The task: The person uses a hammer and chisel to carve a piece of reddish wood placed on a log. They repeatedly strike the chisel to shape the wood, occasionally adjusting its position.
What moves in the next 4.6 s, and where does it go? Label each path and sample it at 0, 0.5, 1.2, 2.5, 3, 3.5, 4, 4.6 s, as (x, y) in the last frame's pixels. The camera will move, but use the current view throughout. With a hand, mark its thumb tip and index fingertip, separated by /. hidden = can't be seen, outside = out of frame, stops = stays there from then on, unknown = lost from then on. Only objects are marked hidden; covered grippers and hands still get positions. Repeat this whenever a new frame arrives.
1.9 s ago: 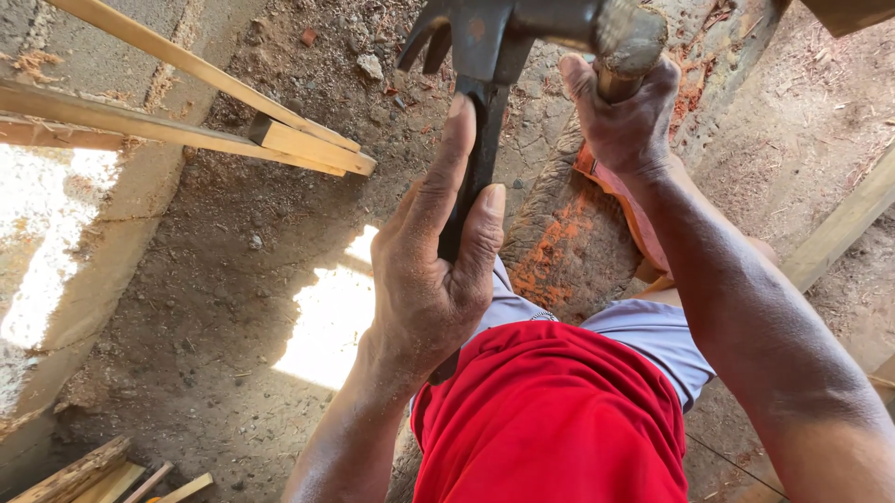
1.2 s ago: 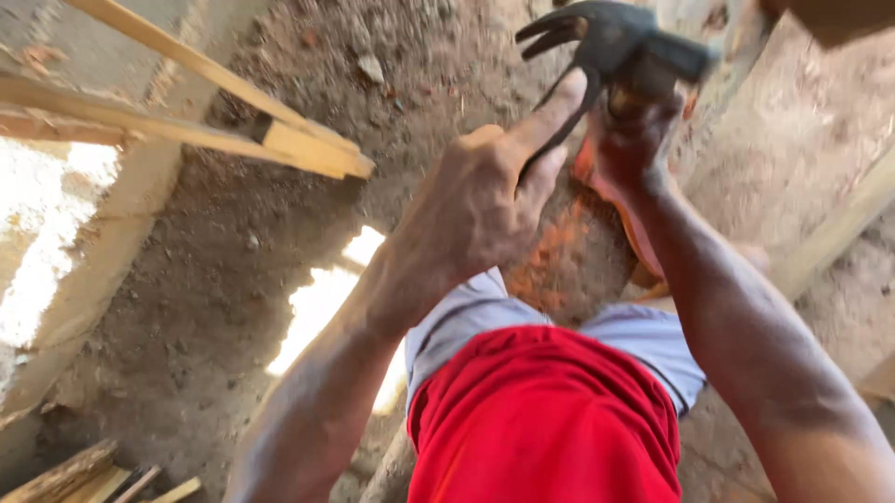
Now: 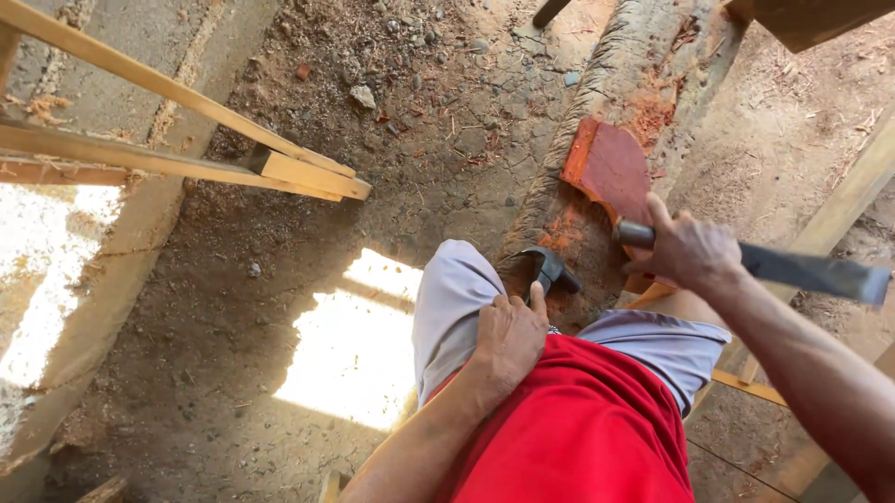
black claw hammer: (540, 286) (531, 286) (521, 293) (518, 287) (511, 287) (512, 287) (512, 293) (495, 308)
wooden-handled chisel: (748, 260) (731, 259) (776, 223) (736, 202) (698, 93) (788, 70) (869, 317) (754, 499)
curved reddish wood piece: (615, 175) (667, 203) (649, 224) (642, 179) (629, 194) stops
left hand: (530, 319)/(532, 282) (524, 320)/(528, 283) (525, 322)/(525, 287) (511, 320)/(527, 277) (510, 320)/(528, 279) (519, 320)/(528, 278) (537, 317)/(547, 288) (631, 391)/(630, 388)
right hand: (621, 265)/(650, 202) (681, 255)/(677, 232) (722, 243)/(727, 229) (634, 217)/(629, 158) (653, 114)/(687, 100) (776, 5)/(771, 34) (754, 296)/(775, 271) (724, 485)/(733, 467)

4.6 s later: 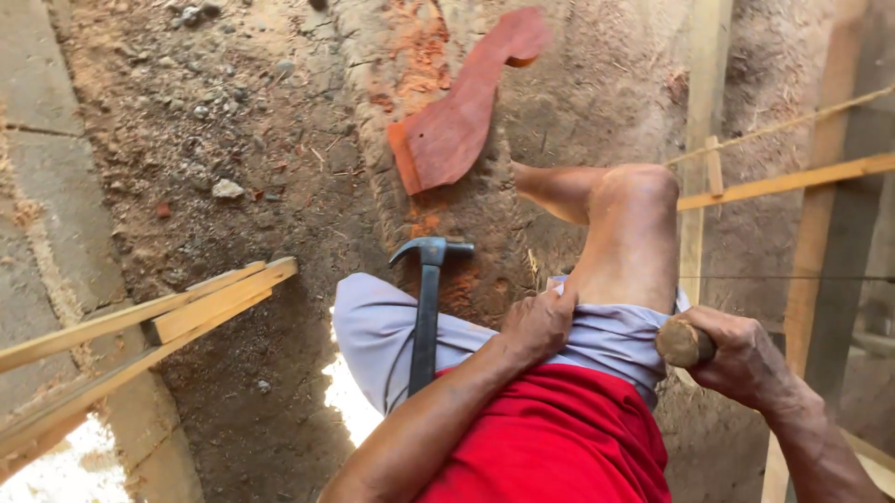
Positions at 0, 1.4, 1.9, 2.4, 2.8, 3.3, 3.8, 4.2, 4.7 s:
black claw hammer: (428, 300) (428, 300) (437, 283) (441, 288) (442, 292) (447, 287) stops
wooden-handled chisel: (706, 344) (683, 167) outside (253, 31) (254, 38) (259, 39) (256, 43) (259, 42) (265, 43)
left hand: (564, 308)/(566, 303) (560, 224)/(555, 211) (465, 303)/(429, 257) (412, 355)/(402, 301) (412, 362)/(401, 306) (415, 357)/(403, 299) stops
right hand: (677, 347)/(674, 327) (660, 174)/(681, 166) outside (182, 40)/(244, 61) (188, 53)/(252, 69) (196, 52)/(255, 72) (190, 58)/(249, 73) (192, 54)/(256, 71) (199, 56)/(258, 70)

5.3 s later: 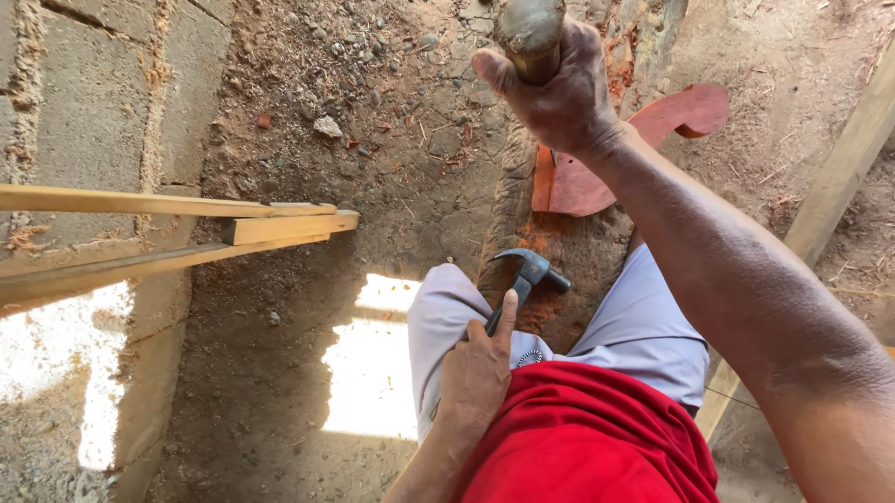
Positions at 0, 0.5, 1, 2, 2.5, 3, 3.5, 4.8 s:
wooden-handled chisel: (537, 64) (542, 81) (546, 86) (557, 79) (548, 65) (549, 73) (543, 91) (560, 76)
right hand: (477, 64)/(506, 62) (482, 80)/(507, 76) (490, 85)/(510, 77) (502, 27)/(519, 53) (486, 66)/(519, 49) (494, 74)/(517, 49) (488, 94)/(511, 76) (502, 74)/(530, 74)

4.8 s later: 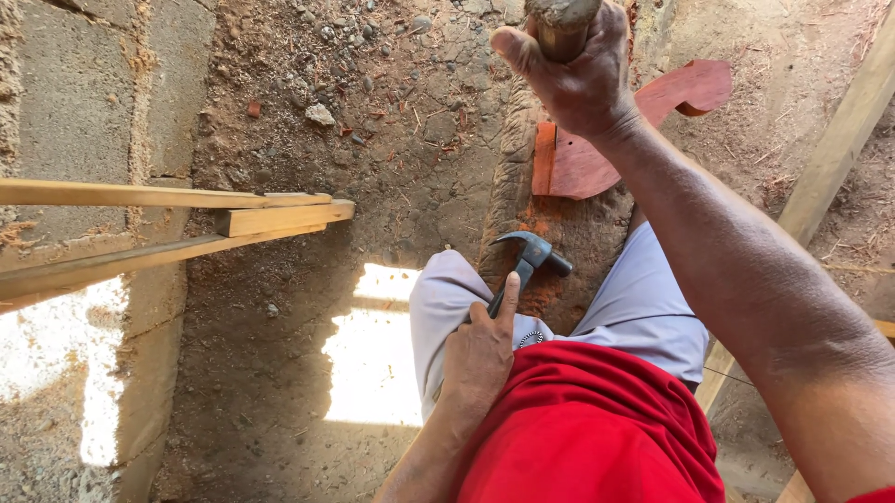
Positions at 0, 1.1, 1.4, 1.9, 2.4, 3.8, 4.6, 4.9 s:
black claw hammer: (517, 277) (518, 273) (513, 279) (420, 107) (419, 84) (441, 113) (517, 292) (529, 272)
wooden-handled chisel: (562, 46) (565, 49) (555, 46) (543, 44) (544, 49) (535, 57) (561, 7) (573, 11)
left hand: (494, 328)/(508, 274) (496, 327)/(510, 272) (497, 327)/(504, 276) (449, 184)/(383, 90) (453, 172)/(391, 82) (461, 175)/(417, 87) (521, 333)/(508, 286) (524, 318)/(523, 273)
right hand: (501, 44)/(530, 44) (501, 50)/(529, 45) (497, 51)/(523, 35) (488, 45)/(512, 42) (490, 50)/(515, 46) (490, 60)/(499, 49) outside/(546, 26) outside/(546, 18)

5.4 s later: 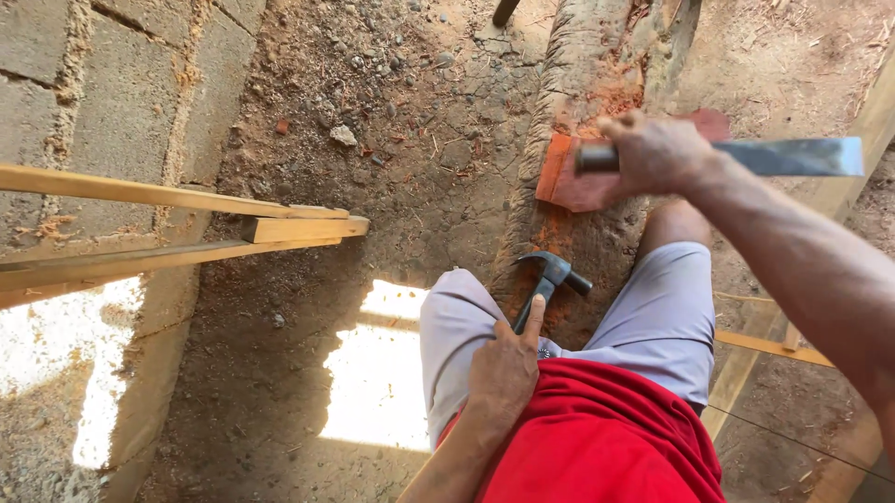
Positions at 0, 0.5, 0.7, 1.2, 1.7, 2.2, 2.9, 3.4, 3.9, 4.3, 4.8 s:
black claw hammer: (538, 298) (507, 303) (504, 300) (523, 303) (525, 303) (526, 303) (526, 302) (519, 310) (439, 286) (435, 277) (428, 272)
wooden-handled chisel: (716, 158) (698, 188) (669, 137) (525, 74) (542, 65) (544, 66) (545, 67) (552, 66) (546, 92) (544, 124) (552, 137)
curved reddish wood piece: (613, 170) (604, 171) (576, 188) stops
left hand: (523, 344)/(533, 296) (504, 359)/(503, 310) (503, 349)/(501, 304) (501, 349)/(517, 302) (504, 349)/(520, 303) (504, 350)/(521, 304) (505, 350)/(521, 304) (510, 360)/(514, 313) (453, 343)/(424, 284) (449, 335)/(416, 273) (444, 330)/(410, 267)
right hand: (595, 199)/(604, 126) (593, 224)/(588, 146) (579, 166)/(584, 120) (466, 58)/(491, 62) (485, 46)/(509, 42) (487, 43)/(515, 68) (491, 44)/(511, 61) (507, 43)/(529, 51) (497, 83)/(524, 91) (497, 116)/(517, 120) (497, 132)/(512, 137)

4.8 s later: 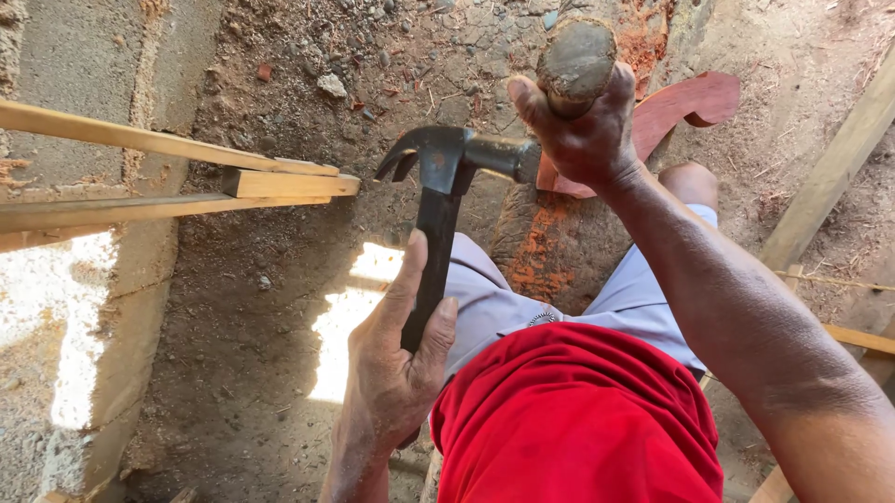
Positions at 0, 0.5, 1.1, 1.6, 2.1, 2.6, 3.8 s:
black claw hammer: (434, 240) (506, 119) (465, 100) (528, 117) (523, 117) (467, 140) (513, 280)
wooden-handled chisel: (573, 95) (577, 94) (574, 93) (581, 99) (574, 89) (579, 72) (599, 38)
left hand: (449, 304)/(413, 234) (495, 215)/(473, 123) (487, 217)/(454, 118) (498, 220)/(494, 113) (494, 206)/(487, 104) (491, 260)/(459, 175) (501, 322)/(510, 279)
right hand: (513, 86)/(528, 93) (527, 91)/(534, 77) (526, 93)/(540, 87) (527, 90)/(538, 77) (524, 85)/(536, 77) (542, 75)/(552, 72) (542, 16)/(565, 42)

